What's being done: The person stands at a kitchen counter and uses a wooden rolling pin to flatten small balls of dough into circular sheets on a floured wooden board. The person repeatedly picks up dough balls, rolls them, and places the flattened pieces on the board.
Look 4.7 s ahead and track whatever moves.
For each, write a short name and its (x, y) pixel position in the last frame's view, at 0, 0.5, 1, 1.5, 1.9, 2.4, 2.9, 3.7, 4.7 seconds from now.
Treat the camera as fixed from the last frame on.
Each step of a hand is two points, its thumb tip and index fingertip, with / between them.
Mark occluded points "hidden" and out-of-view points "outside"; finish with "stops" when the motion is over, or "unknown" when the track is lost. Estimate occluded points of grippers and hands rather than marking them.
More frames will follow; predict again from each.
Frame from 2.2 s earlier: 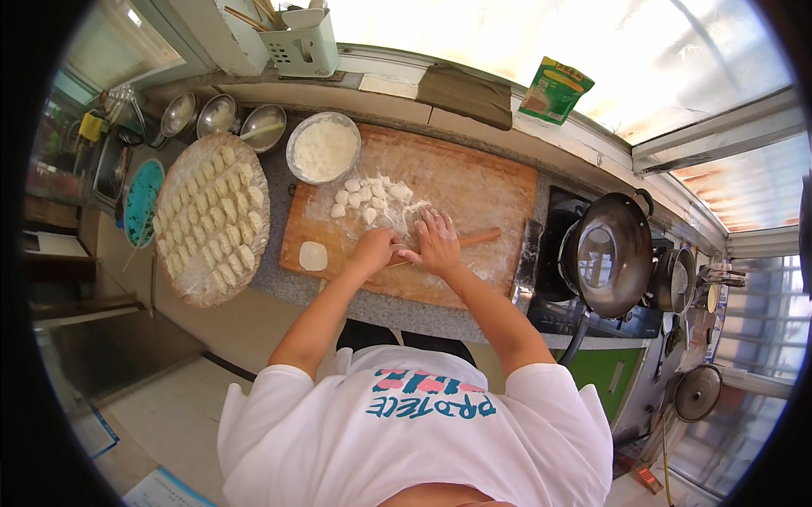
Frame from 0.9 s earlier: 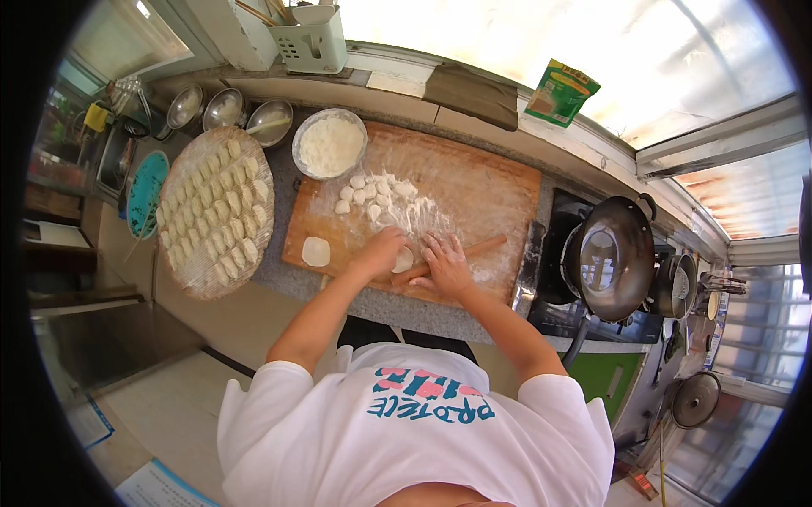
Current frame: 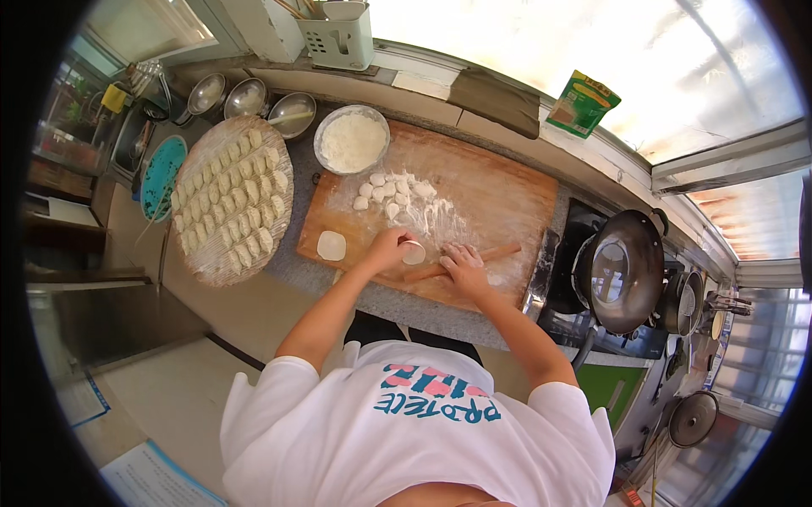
wooden rolling pin: (462, 264) (453, 260) (459, 259) (439, 276) (438, 279) stops
round flat dough wrapper: (412, 252) (344, 234) stops
left hand: (410, 245)/(410, 242) (333, 233)/(333, 222) (420, 265)/(425, 249) (400, 272)/(407, 260) (407, 279)/(407, 265) stops
right hand: (437, 279)/(444, 261) (428, 272)/(434, 257) (435, 270)/(440, 254) (490, 209)/(513, 189) (496, 198)/(518, 177) (463, 200)/(474, 169) (436, 214)/(431, 179) (419, 219)/(421, 190) (485, 239)/(508, 217)

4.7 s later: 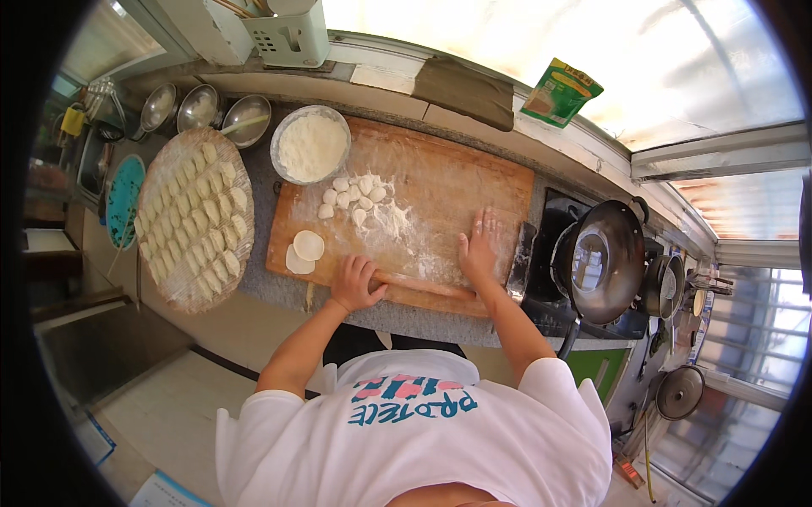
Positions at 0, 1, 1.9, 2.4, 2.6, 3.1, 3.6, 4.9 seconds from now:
wooden rolling pin: (417, 284) (414, 295) (416, 291) (414, 290) (413, 289) (414, 289) (432, 259) (450, 260)
left hand: (382, 287)/(375, 270) (389, 292)/(381, 273) (387, 289)/(380, 269) (383, 287)/(378, 270) (387, 288)/(379, 270) (387, 286)/(379, 269) (386, 240)/(379, 224) (429, 255)/(422, 215)
right hand: (458, 236)/(481, 211) (414, 246)/(430, 221) (417, 260)/(408, 242) (397, 263)/(386, 236) (404, 238)/(397, 211) (414, 238)/(407, 209) (418, 265)/(420, 242) (439, 260)/(452, 247)

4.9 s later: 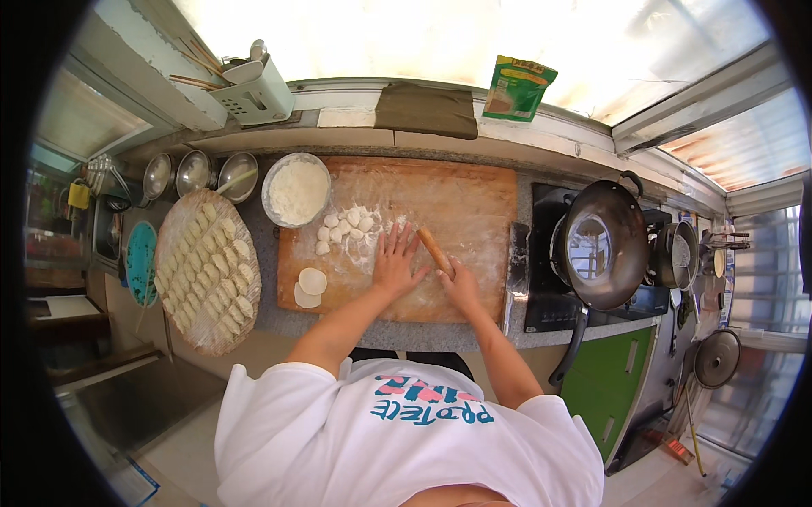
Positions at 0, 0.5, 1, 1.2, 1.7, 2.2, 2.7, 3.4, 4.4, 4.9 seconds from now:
wooden rolling pin: (449, 271) (447, 272) (443, 272) (436, 272) (435, 274) (436, 277) (437, 281) (430, 266) stops
left hand: (428, 270)/(415, 233) (380, 254)/(372, 246) (384, 271)/(384, 262) (392, 269)/(396, 260) (388, 273)/(391, 267) (388, 275)/(389, 270) (391, 278)/(394, 276) (388, 272)/(389, 268) stops
right hand: (438, 273)/(450, 258) (434, 273)/(442, 258) (433, 281)/(426, 268) (424, 281)/(415, 269) (404, 281)/(413, 247) (407, 291)/(416, 256) (410, 296)/(418, 261) (398, 268)/(405, 232) (394, 263)/(403, 228) (396, 270)/(404, 233)

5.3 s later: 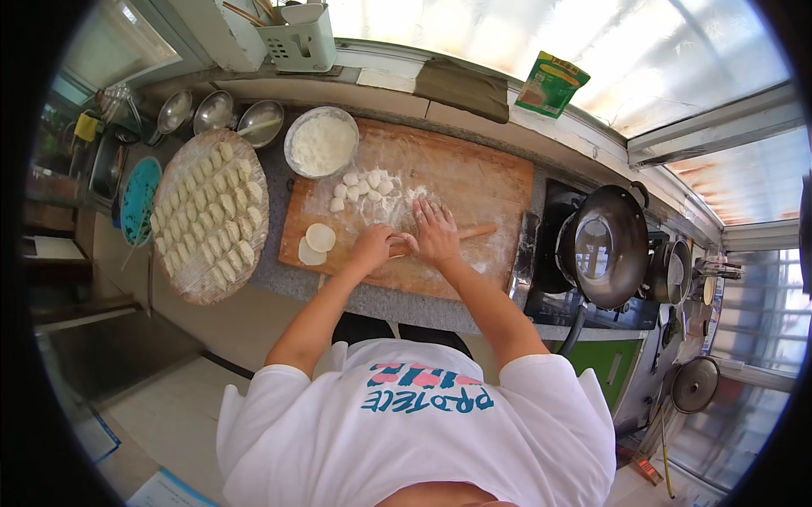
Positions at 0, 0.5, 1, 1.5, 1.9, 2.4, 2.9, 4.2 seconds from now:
right hand: (405, 236)/(418, 202) (402, 234)/(420, 197) (406, 242)/(422, 205) (406, 245)/(421, 208) (406, 240)/(421, 203) (407, 251)/(420, 213) (408, 255)/(421, 219) (409, 247)/(422, 211)

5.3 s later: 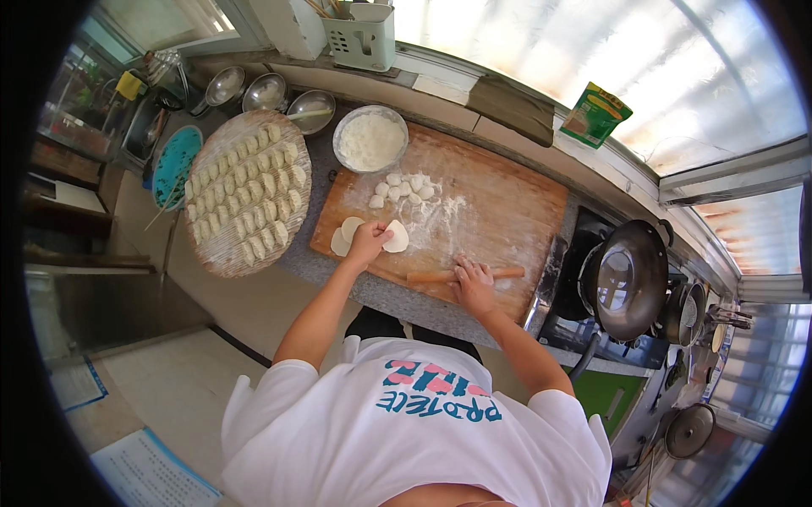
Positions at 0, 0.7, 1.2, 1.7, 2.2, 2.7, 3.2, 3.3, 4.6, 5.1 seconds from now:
wooden rolling pin: (466, 275) (463, 274) (465, 274) (465, 277) (462, 273) (470, 267) (470, 269) (471, 256) stops
small piece of white dough: (395, 236) (357, 233) stops
small piece of white dough: (376, 202) (379, 202) (427, 240) (427, 242) (426, 244) (430, 252) (430, 256) (428, 247) (429, 256) (427, 249)
left hand: (391, 233)/(390, 232) (385, 210)/(377, 199) (431, 250)/(429, 232) (459, 251)/(465, 217) (422, 233)/(423, 223) (431, 248)/(432, 239) (431, 257)/(435, 252) (430, 249)/(432, 244) (430, 256)/(433, 251) (425, 249)/(430, 246)
right hand: (451, 285)/(454, 269) (450, 283)/(452, 266) (448, 283)/(452, 266) (445, 286)/(448, 270) (448, 278)/(445, 265) (442, 264)/(457, 235) (438, 267)/(460, 235) (438, 250)/(461, 218) (436, 269)/(455, 235) (433, 257)/(455, 222)

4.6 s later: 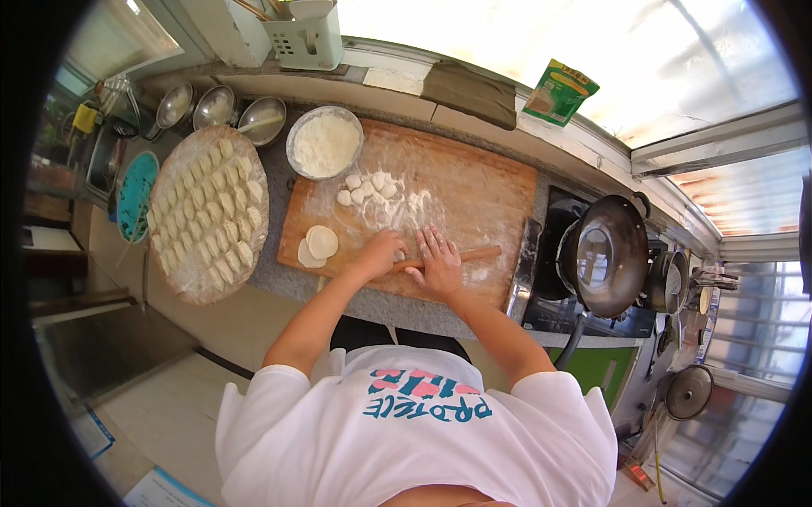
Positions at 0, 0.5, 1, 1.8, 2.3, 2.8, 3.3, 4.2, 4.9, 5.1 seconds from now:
right hand: (407, 267)/(423, 230) (403, 255)/(421, 217) (402, 245)/(419, 207) (409, 286)/(423, 247) (408, 284)/(423, 245) (408, 281)/(423, 241) (406, 274)/(420, 235) (410, 285)/(423, 246) (400, 250)/(417, 213) (410, 281)/(423, 244)

